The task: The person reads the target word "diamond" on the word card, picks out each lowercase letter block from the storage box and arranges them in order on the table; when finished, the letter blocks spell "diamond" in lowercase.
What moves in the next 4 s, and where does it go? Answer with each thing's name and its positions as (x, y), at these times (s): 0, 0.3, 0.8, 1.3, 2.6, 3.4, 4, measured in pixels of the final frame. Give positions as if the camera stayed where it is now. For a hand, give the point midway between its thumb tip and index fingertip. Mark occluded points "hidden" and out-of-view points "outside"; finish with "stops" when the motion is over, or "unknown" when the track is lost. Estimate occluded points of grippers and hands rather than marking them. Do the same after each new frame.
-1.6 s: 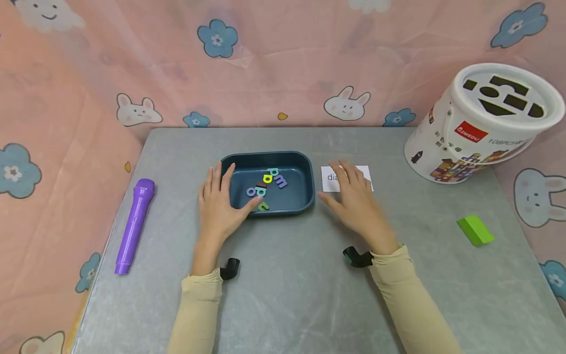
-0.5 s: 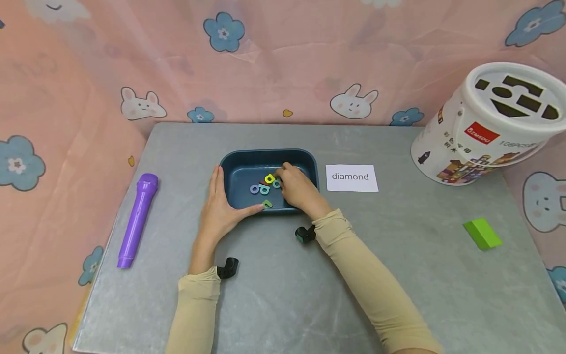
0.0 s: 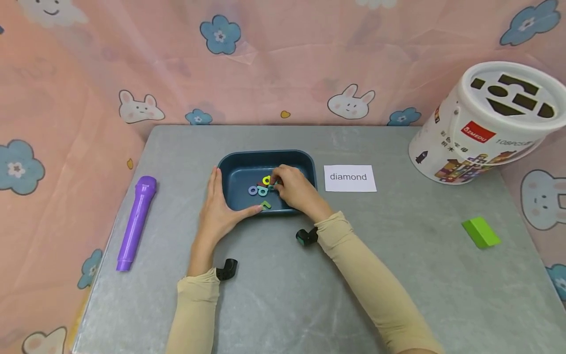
teal letter d: (272, 187) (292, 178) (330, 205) stops
dark red letter i: (260, 184) (260, 184) (260, 184) (260, 184) (263, 184) (305, 193) (339, 201)
right hand: (281, 185) (301, 175) (339, 194) (336, 201) (271, 187) (284, 177) (345, 199)

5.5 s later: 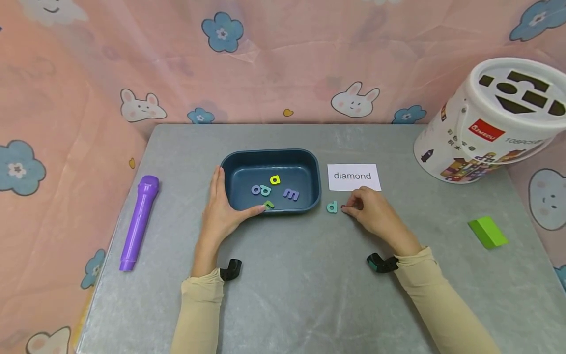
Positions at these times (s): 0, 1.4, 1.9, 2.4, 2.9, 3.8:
yellow letter a: (275, 180) (275, 180) (275, 180) (272, 184) (272, 185) (352, 203)
right hand: (353, 210) (318, 187) (271, 193) (271, 192) (279, 185) (359, 204)

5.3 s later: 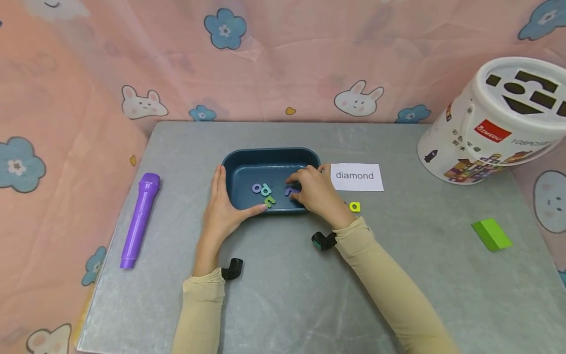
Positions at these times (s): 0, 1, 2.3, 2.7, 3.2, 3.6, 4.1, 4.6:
purple letter m: (291, 192) (321, 185) (368, 202) (370, 205) stops
right hand: (296, 190) (325, 186) (370, 204) (375, 205) (373, 208) (359, 194) (286, 191) (266, 190)

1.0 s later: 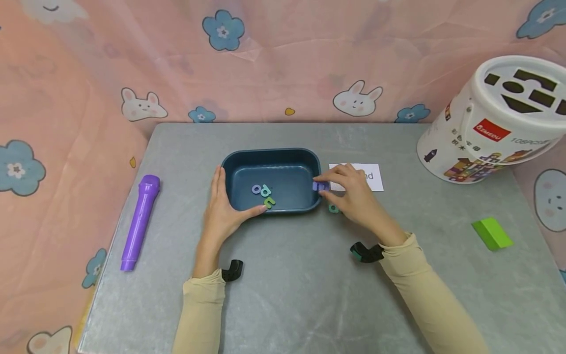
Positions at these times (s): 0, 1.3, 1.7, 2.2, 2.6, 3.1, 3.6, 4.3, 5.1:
purple letter m: (320, 186) (367, 202) (369, 205) stops
purple letter o: (256, 189) (256, 189) (256, 189) (256, 189) (256, 189) (256, 189) (256, 189) (261, 187) (381, 197)
right hand: (325, 187) (370, 204) (375, 205) (373, 208) (359, 194) (285, 192) (266, 191) (269, 188) (382, 196)

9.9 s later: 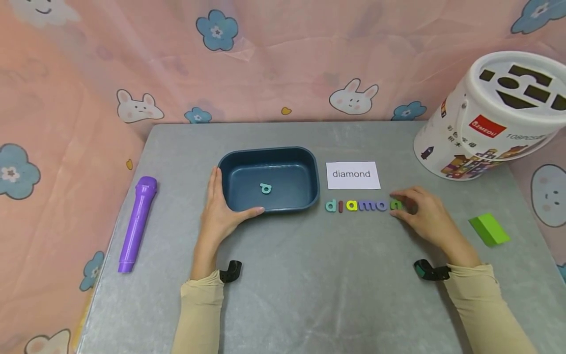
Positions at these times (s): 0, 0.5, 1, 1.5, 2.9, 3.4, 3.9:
teal letter d: (265, 188) (265, 188) (265, 188) (265, 188) (265, 188) (272, 188) (331, 181)
right hand: (397, 204) (397, 204) (400, 204) (404, 205) (273, 190) (278, 190) (338, 182)

